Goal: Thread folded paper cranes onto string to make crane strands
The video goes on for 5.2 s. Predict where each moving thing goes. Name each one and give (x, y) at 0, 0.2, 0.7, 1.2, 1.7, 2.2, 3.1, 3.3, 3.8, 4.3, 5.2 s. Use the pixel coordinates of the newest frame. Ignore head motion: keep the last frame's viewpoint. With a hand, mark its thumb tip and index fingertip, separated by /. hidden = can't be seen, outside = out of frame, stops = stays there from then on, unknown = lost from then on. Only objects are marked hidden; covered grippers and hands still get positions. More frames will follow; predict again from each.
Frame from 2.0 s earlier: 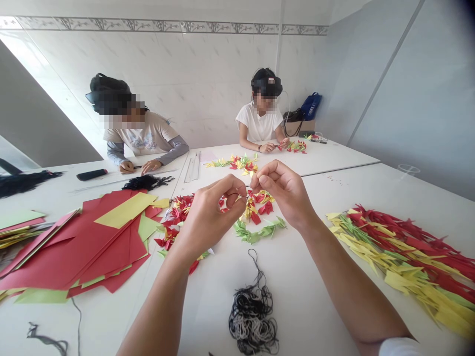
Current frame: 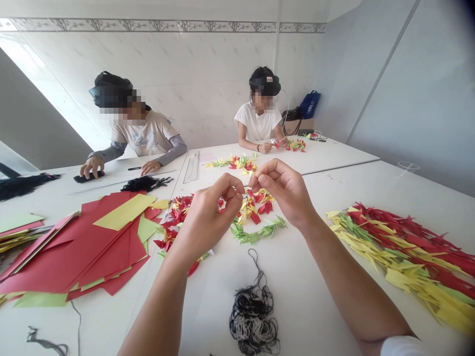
green paper crane strand: (256, 233) (256, 234) (250, 236) (248, 238) stops
right hand: (259, 177)/(258, 180) (260, 177)/(260, 180) (255, 188)/(252, 192) (253, 188)/(250, 192) (256, 186)/(252, 191) stops

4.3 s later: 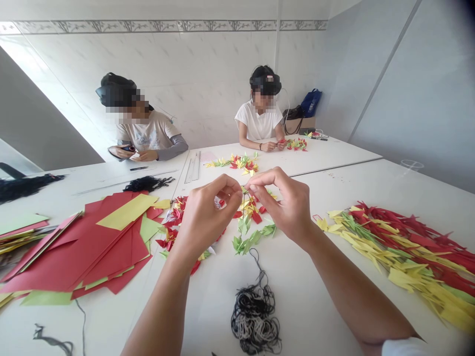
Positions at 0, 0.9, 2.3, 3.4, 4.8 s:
green paper crane strand: (249, 238) (248, 239) (249, 239) (249, 242) (241, 177)
left hand: (238, 195)/(241, 197) (241, 196)/(243, 198) (240, 197)/(244, 191) (235, 195)/(246, 179) (239, 195)/(252, 210)
right hand: (256, 186)/(253, 191) (257, 185)/(254, 192) (259, 183)/(255, 190) (245, 194)/(253, 207) outside/(273, 21)

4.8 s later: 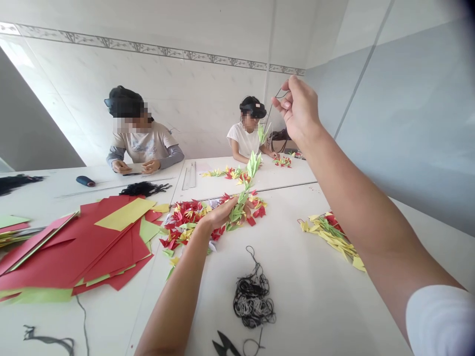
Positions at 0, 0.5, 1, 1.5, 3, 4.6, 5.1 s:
green paper crane strand: (249, 180) (252, 178) (253, 192) (251, 205) (323, 214) (361, 240) (354, 240)
right hand: (288, 70)/(275, 90) (284, 65)/(273, 88) (290, 68)/(279, 99) (286, 91)/(283, 119) (437, 87)/(428, 107) outside (438, 296)/(435, 291)

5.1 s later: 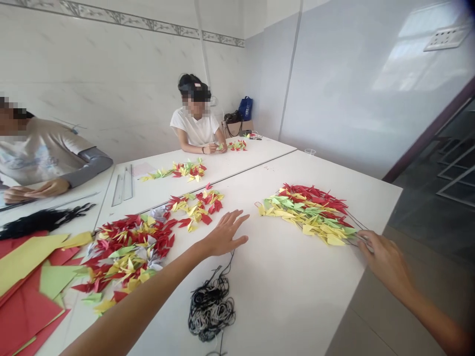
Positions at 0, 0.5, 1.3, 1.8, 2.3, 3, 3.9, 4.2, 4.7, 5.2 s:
tangled black and grey string bundle: (212, 307) (212, 311) (211, 315) stops
single black string: hidden hidden hidden (195, 228) (196, 227) (195, 237) (195, 243) (196, 243) (210, 228) (232, 200)
left hand: (248, 237)/(250, 217) (216, 265)/(218, 268) (204, 247)/(202, 247) (183, 240)/(188, 248) (180, 240)/(184, 247) (189, 242)/(192, 246) (193, 247)/(199, 246) (194, 247)/(200, 244) (197, 249)/(205, 251) (201, 252)/(209, 255)
right hand: (359, 240)/(357, 236) (235, 271)/(226, 255) (202, 225)/(206, 238) (203, 226)/(205, 223) (207, 220)/(207, 222) (197, 238)/(195, 237) (196, 244)/(193, 241) (196, 243)/(197, 244) (219, 205)/(224, 215) (265, 146)/(268, 150)

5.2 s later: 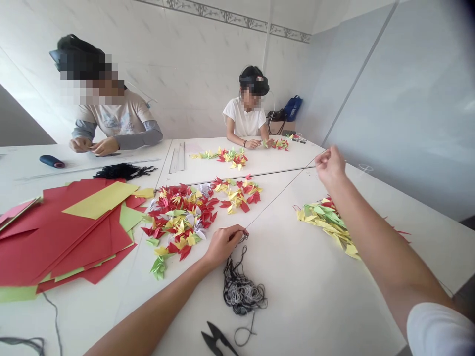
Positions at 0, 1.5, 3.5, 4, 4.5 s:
single black string: (281, 193) (245, 226) hidden (175, 219) (181, 216)
left hand: (242, 232)/(247, 237) (252, 163)/(258, 177) unknown
right hand: (329, 147)/(333, 152) (285, 131)/(283, 156) (271, 179)/(268, 180) (280, 171)/(279, 172) (268, 173)/(265, 177)

